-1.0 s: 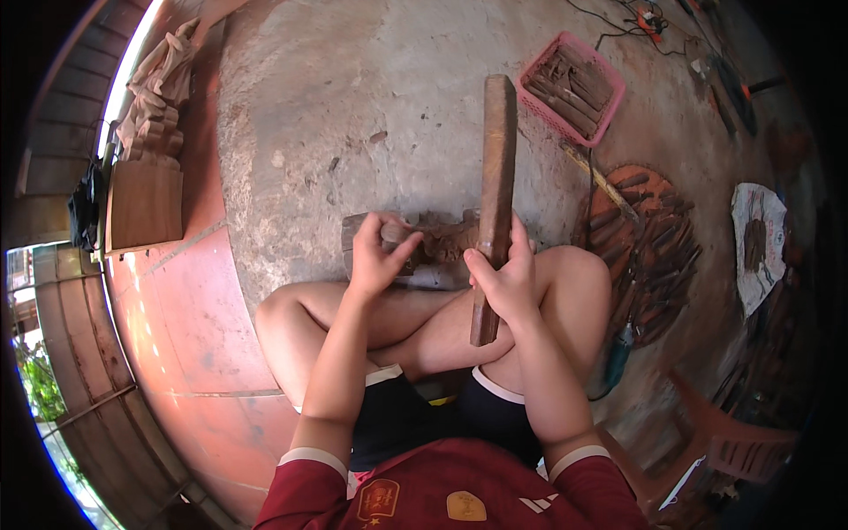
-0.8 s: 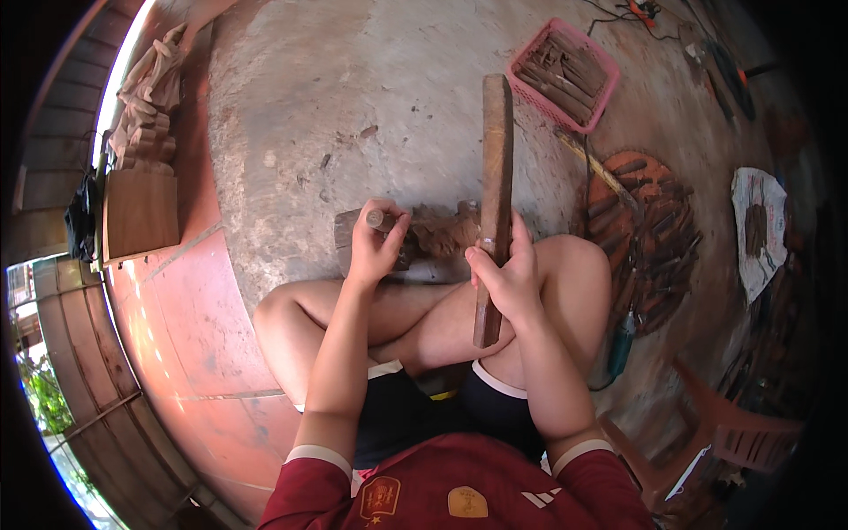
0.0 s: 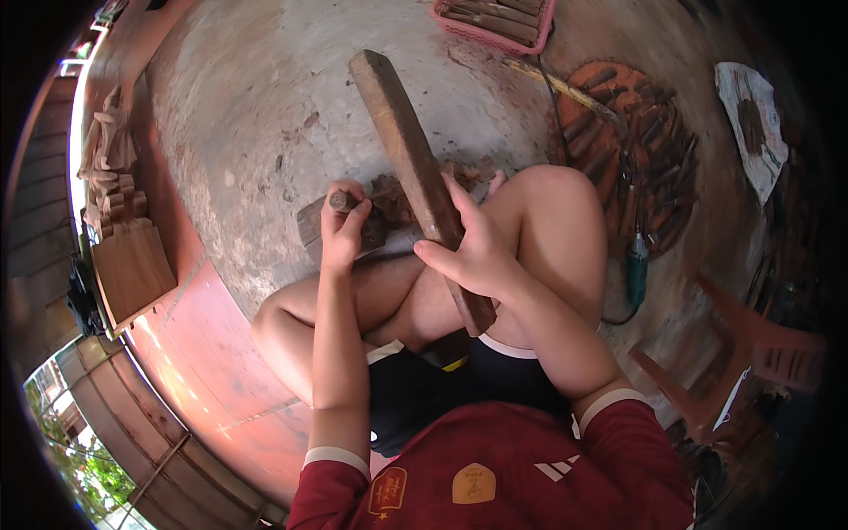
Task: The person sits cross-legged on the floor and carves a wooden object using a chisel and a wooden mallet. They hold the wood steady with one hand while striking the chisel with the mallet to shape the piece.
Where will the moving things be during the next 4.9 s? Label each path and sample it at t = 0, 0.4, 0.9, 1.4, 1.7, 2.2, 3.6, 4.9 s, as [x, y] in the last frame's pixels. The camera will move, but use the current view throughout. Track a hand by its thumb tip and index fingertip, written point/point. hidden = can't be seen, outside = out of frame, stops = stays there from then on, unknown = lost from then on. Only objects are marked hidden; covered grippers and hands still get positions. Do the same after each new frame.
long wooden mallet: [421, 185] [427, 189] [361, 230] [339, 240] [343, 241] [336, 234] [341, 224] [325, 241]
wooden-handled chisel: [344, 204] [350, 201] [343, 204] [336, 207] [341, 208] [345, 212] [339, 208] [330, 214]
left hand: [368, 205]/[360, 199] [373, 196]/[368, 193] [363, 196]/[355, 192] [365, 198]/[354, 197] [365, 198]/[358, 198] [363, 199]/[355, 202] [362, 198]/[350, 200] [344, 200]/[339, 204]
right hand: [421, 246]/[438, 171] [432, 254]/[457, 167] [419, 308]/[407, 238] [413, 319]/[386, 269] [411, 319]/[382, 271] [409, 315]/[385, 267] [409, 314]/[394, 258] [395, 332]/[380, 274]

